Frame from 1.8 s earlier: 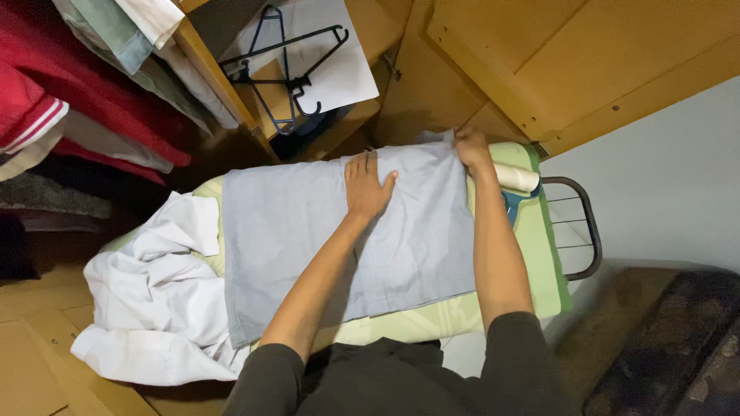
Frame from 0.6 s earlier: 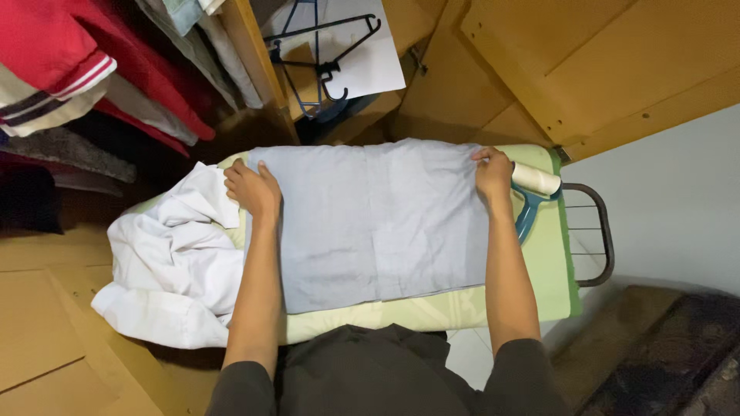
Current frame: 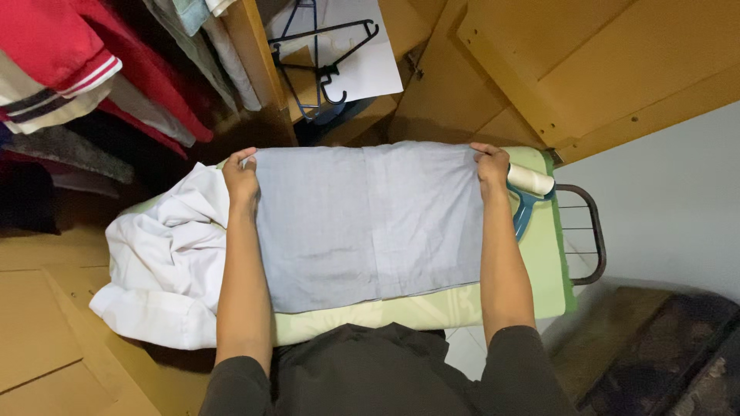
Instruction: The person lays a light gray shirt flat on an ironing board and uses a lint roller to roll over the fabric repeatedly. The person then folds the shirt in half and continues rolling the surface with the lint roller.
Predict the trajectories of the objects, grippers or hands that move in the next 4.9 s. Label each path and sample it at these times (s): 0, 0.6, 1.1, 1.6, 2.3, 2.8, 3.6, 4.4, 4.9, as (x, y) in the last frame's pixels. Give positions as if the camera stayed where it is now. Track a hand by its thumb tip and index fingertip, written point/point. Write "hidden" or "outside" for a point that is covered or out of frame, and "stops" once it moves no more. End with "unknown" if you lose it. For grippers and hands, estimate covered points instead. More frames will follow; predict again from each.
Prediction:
left hand: (254, 158)/(255, 150) (252, 152)/(253, 145) (254, 155)/(252, 142) (249, 170)/(235, 159) (407, 237)/(412, 213) (437, 303)/(445, 280) (425, 243)/(428, 221) (431, 187)/(430, 158) (425, 250)/(422, 215)
right hand: (477, 158)/(472, 145) (471, 147)/(462, 140) (475, 150)/(466, 133) (471, 157)/(475, 145) (481, 190)/(495, 178) (488, 211)/(505, 194) (473, 211)/(488, 194) (446, 210)/(469, 187) (445, 224)/(468, 201)

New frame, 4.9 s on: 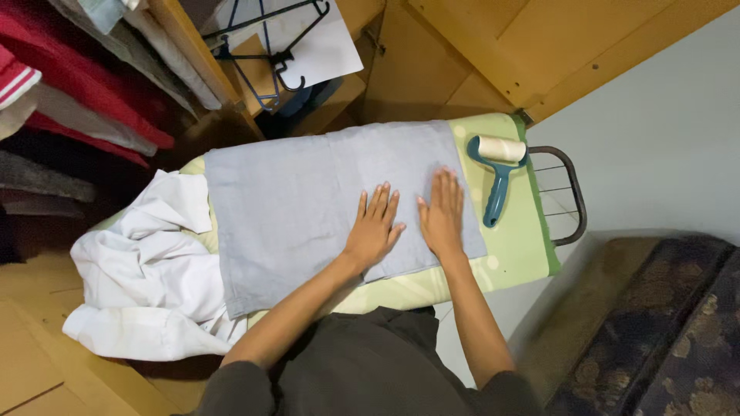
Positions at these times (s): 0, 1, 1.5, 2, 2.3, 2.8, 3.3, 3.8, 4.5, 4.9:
teal-handled lint roller: (499, 164) (499, 164) (499, 164) (499, 164) (499, 164) (502, 161) (410, 146) (335, 173) (333, 240) (416, 225)
left hand: (403, 226)/(395, 192) (276, 229)/(249, 207) (293, 185)/(266, 162) (295, 171)/(267, 149) (319, 170)/(295, 144) (378, 194)/(372, 167) (398, 175)/(394, 159) (338, 199)/(328, 189) (310, 258)/(311, 239) (395, 243)/(400, 225)
right hand: (420, 198)/(440, 171) (323, 271)/(306, 240) (378, 155)/(392, 125) (413, 137)/(432, 118) (406, 153)/(421, 128) (492, 177)/(518, 177) (404, 178)/(409, 171) (425, 160)/(437, 135) (443, 147)/(449, 122) (449, 151)/(454, 123)

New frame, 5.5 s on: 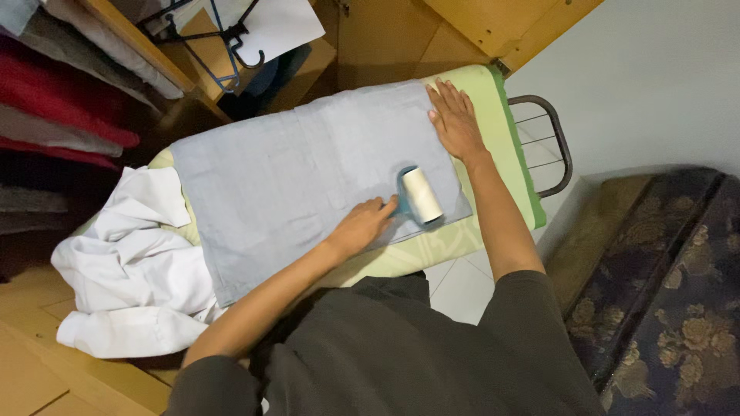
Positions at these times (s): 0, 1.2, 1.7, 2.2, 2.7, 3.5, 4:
teal-handled lint roller: (412, 199) (386, 213) (398, 206) (418, 197) (347, 222) (430, 171) (363, 199)
left hand: (391, 221)/(397, 198) (368, 238)/(371, 214) (377, 230)/(384, 207) (402, 222)/(406, 199) (332, 243)/(332, 223) (411, 191)/(417, 170) (344, 219)/(346, 199)

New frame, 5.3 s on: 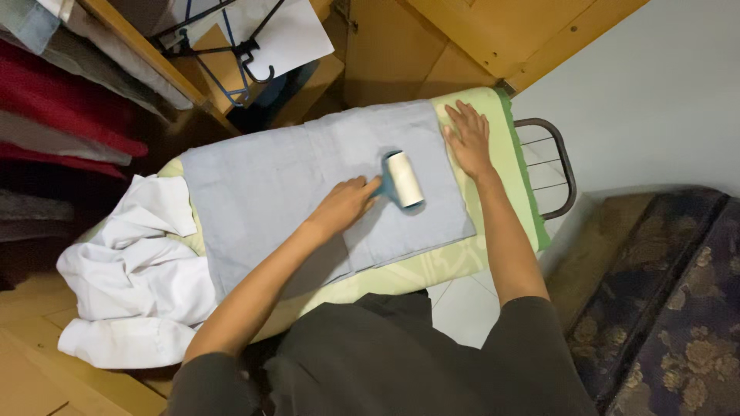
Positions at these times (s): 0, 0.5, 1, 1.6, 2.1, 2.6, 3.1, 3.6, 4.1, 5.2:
teal-handled lint roller: (395, 181) (353, 200) (423, 168) (338, 199) (341, 168) (403, 126) (402, 131) (343, 173) (399, 146) (336, 174)
left hand: (374, 202)/(379, 183) (332, 219)/(335, 201) (405, 186)/(408, 168) (318, 222)/(317, 201) (324, 187)/(322, 169) (388, 143)/(391, 122) (389, 151)/(387, 133) (326, 192)/(325, 175) (381, 162)/(386, 144) (319, 193)/(320, 174)
right hand: (446, 130)/(448, 109) (439, 133)/(445, 109) (446, 131)/(445, 109) (433, 123)/(443, 108) (432, 122)/(447, 109) (454, 118)/(453, 109) (454, 122)/(454, 109) stops

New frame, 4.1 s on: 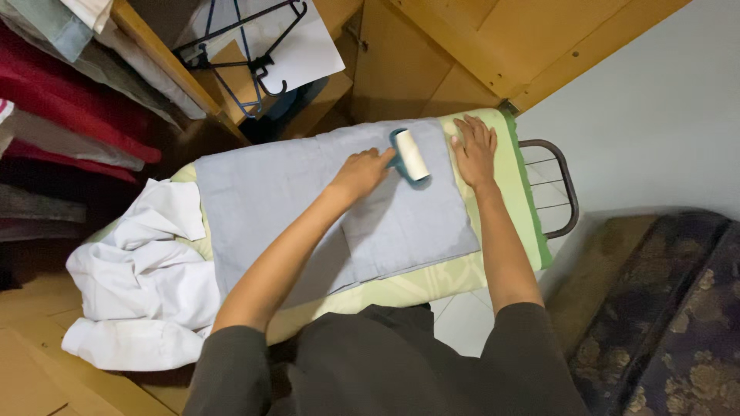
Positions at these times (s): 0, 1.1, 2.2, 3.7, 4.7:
teal-handled lint roller: (404, 157) (340, 184) (335, 192) (329, 209) (423, 202)
left hand: (385, 173)/(390, 156) (324, 202)/(325, 183) (318, 208)/(318, 192) (309, 225)/(312, 207) (401, 217)/(408, 202)

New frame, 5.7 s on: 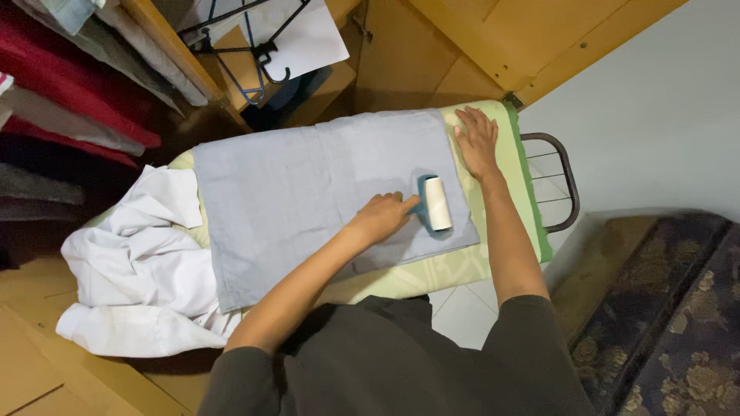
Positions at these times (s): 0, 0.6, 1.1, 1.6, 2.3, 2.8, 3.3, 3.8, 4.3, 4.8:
teal-handled lint roller: (428, 205) (389, 222) (372, 229) (445, 221) (354, 238) (429, 222) (401, 224) (348, 224) (437, 195) (401, 192)
left hand: (407, 219)/(416, 201) (365, 239)/(375, 221) (346, 245)/(354, 228) (425, 235)/(430, 219) (328, 254)/(336, 236) (412, 239)/(416, 220) (377, 237)/(387, 224) (327, 238)/(331, 220) (417, 213)/(423, 195) (375, 204)/(387, 188)
right hand: (456, 131)/(457, 114) (454, 132)/(457, 113) (452, 130)/(456, 112) (453, 131)/(456, 113) (451, 130)/(455, 110) (452, 130)/(456, 111) (451, 131)/(456, 111) (452, 131)/(456, 111) (452, 131)/(457, 111) (439, 142)/(458, 111)

